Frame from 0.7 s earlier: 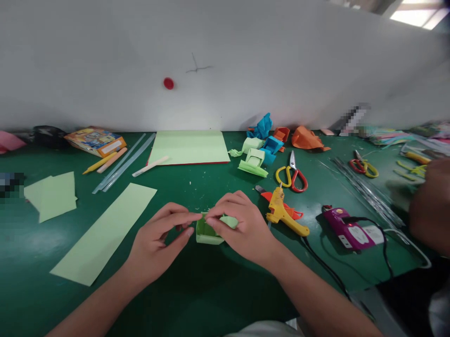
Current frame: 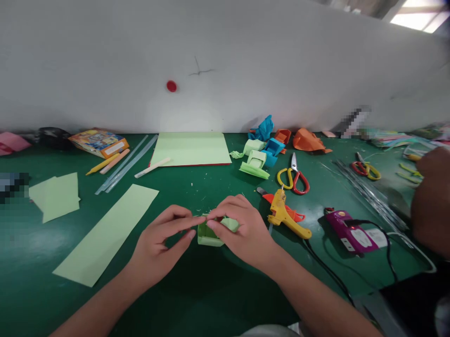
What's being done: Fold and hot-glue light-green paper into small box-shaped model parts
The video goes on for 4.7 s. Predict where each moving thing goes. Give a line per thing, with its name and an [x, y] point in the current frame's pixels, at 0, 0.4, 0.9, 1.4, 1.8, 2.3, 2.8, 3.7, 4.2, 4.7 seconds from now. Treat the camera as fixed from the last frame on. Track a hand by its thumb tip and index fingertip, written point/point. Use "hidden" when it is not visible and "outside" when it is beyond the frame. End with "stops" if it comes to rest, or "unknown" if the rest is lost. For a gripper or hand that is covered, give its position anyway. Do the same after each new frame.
light-green folded paper box with pleated flap: [215, 231] [214, 230] [214, 229] [214, 229] [214, 229] [216, 229] [216, 229] [212, 230] [206, 231] [208, 232]
left hand: [190, 228]/[205, 220] [189, 229]/[214, 220] [188, 232]/[215, 225] [186, 233]/[213, 228] [191, 231]/[191, 232] [187, 223]/[190, 227] [182, 223]/[187, 199] [199, 242]/[207, 216] [196, 238]/[204, 219] [199, 241]/[208, 224]
right hand: [211, 220]/[208, 223] [215, 219]/[212, 223] [216, 224]/[215, 229] [218, 226]/[217, 232] [220, 215]/[225, 223] [221, 207]/[210, 207] [232, 236]/[223, 200] [220, 242]/[214, 215] [225, 232]/[209, 219] [222, 231]/[209, 219]

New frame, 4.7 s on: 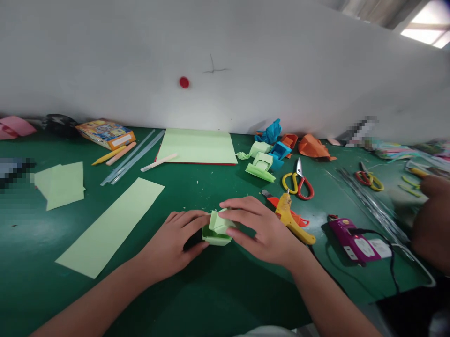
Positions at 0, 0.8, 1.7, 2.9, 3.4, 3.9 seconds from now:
right hand: [231, 230]/[219, 217] [220, 235]/[211, 229] [228, 235]/[223, 227] [228, 237]/[220, 228] [229, 239]/[220, 230] [228, 238]/[224, 208]

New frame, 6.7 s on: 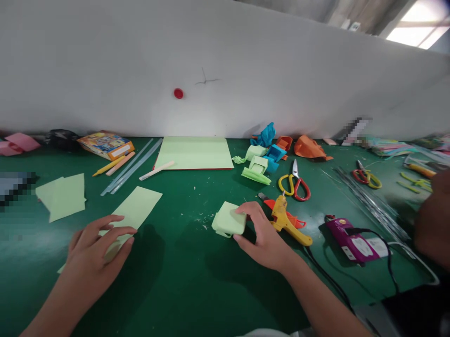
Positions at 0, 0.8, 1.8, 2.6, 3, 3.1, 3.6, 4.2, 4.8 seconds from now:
light-green folded paper box with pleated flap: [229, 220] [231, 215] [211, 233] [212, 237] [213, 235] [212, 236] [211, 236] [204, 272] [228, 275]
long light-green paper strip: [123, 227] [123, 227] [123, 227] [123, 227] [123, 227] [123, 227] [118, 227] [167, 215] [188, 216]
left hand: [128, 236]/[133, 233] [222, 233]/[218, 216] [199, 253]/[199, 201] [200, 247]/[212, 221] [196, 246]/[212, 218] [196, 249]/[212, 220] [153, 212]/[151, 197] [193, 221]/[204, 212] [207, 222]/[220, 209]
right hand: [239, 235]/[236, 214] [242, 216]/[240, 205] [221, 249]/[216, 216] [224, 253]/[209, 225] [225, 251]/[211, 222] [225, 253]/[210, 223] [218, 254]/[210, 227] [220, 273]/[208, 261] [236, 231]/[233, 210]

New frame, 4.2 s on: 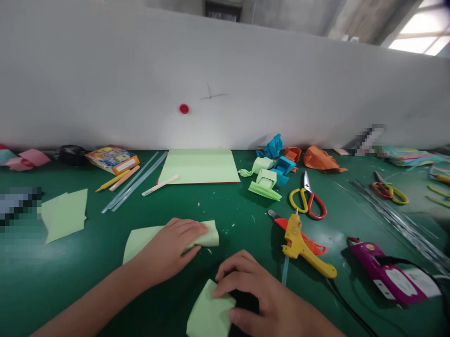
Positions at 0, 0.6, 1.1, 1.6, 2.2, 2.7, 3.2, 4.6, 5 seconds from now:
light-green folded paper box with pleated flap: [210, 312] [239, 318] stops
long light-green paper strip: [169, 240] [192, 240] [191, 244] [194, 237] [204, 224] [214, 223] [220, 233] [225, 236] [224, 236]
left hand: [196, 244]/[209, 233] [212, 247]/[227, 232] [177, 256]/[179, 211] [172, 255]/[182, 230] [185, 233]/[200, 234] [201, 235]/[203, 203] [203, 249]/[215, 243] [204, 263]/[225, 247] [203, 267]/[226, 247]
right hand: [229, 319]/[213, 302] [246, 262]/[242, 234] [251, 247]/[244, 223] [236, 256]/[226, 228] [244, 240]/[236, 224] [239, 249]/[224, 243] [243, 245]/[232, 230] [248, 241]/[238, 242] [249, 241]/[238, 241]

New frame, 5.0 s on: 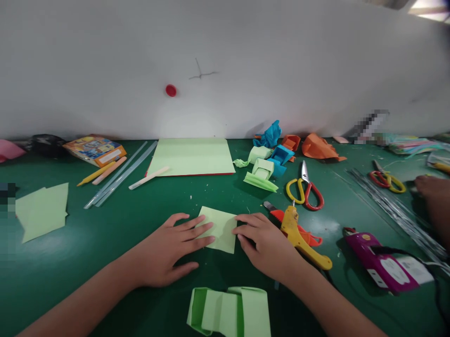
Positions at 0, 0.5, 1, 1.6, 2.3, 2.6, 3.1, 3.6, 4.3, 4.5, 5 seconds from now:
left hand: [195, 262]/[218, 241] [195, 278]/[218, 242] [192, 282]/[216, 243] [181, 285]/[206, 255] [183, 261]/[203, 247] [184, 240]/[192, 215] [176, 229]/[185, 209] [181, 232]/[192, 220] [185, 225]/[187, 232] [184, 224]/[187, 232] [189, 219]/[188, 220]
right hand: [243, 234]/[231, 235] [234, 237]/[225, 227] [220, 229]/[198, 217] [225, 208]/[206, 200] [230, 241]/[214, 229] [233, 245]/[215, 231] [237, 245]/[220, 229] stops

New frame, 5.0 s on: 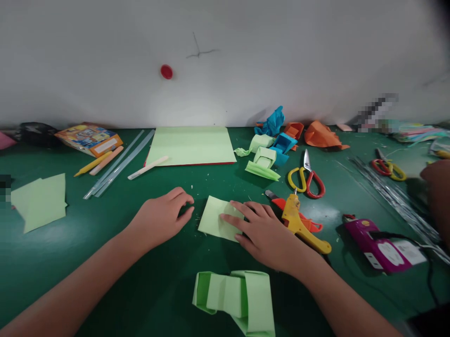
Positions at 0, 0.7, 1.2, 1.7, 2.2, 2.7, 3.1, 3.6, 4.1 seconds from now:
long light-green paper strip: [218, 218] [219, 219] [218, 219] [219, 219] [219, 219] [219, 219] [219, 219] [226, 220] [222, 227]
left hand: [190, 208]/[189, 209] [181, 216]/[186, 221] [185, 204]/[181, 208] [193, 212]/[193, 216] [187, 216]/[190, 220] [192, 211]/[190, 215] [194, 211]/[191, 211] [210, 219]/[206, 224] [203, 213]/[198, 224]
right hand: [240, 233]/[222, 216] [240, 234]/[223, 217] [240, 234]/[223, 216] [240, 234]/[222, 217] [239, 233]/[222, 216] [239, 232]/[222, 216] [239, 233]/[222, 216] [240, 233]/[222, 216] [237, 225]/[234, 188]

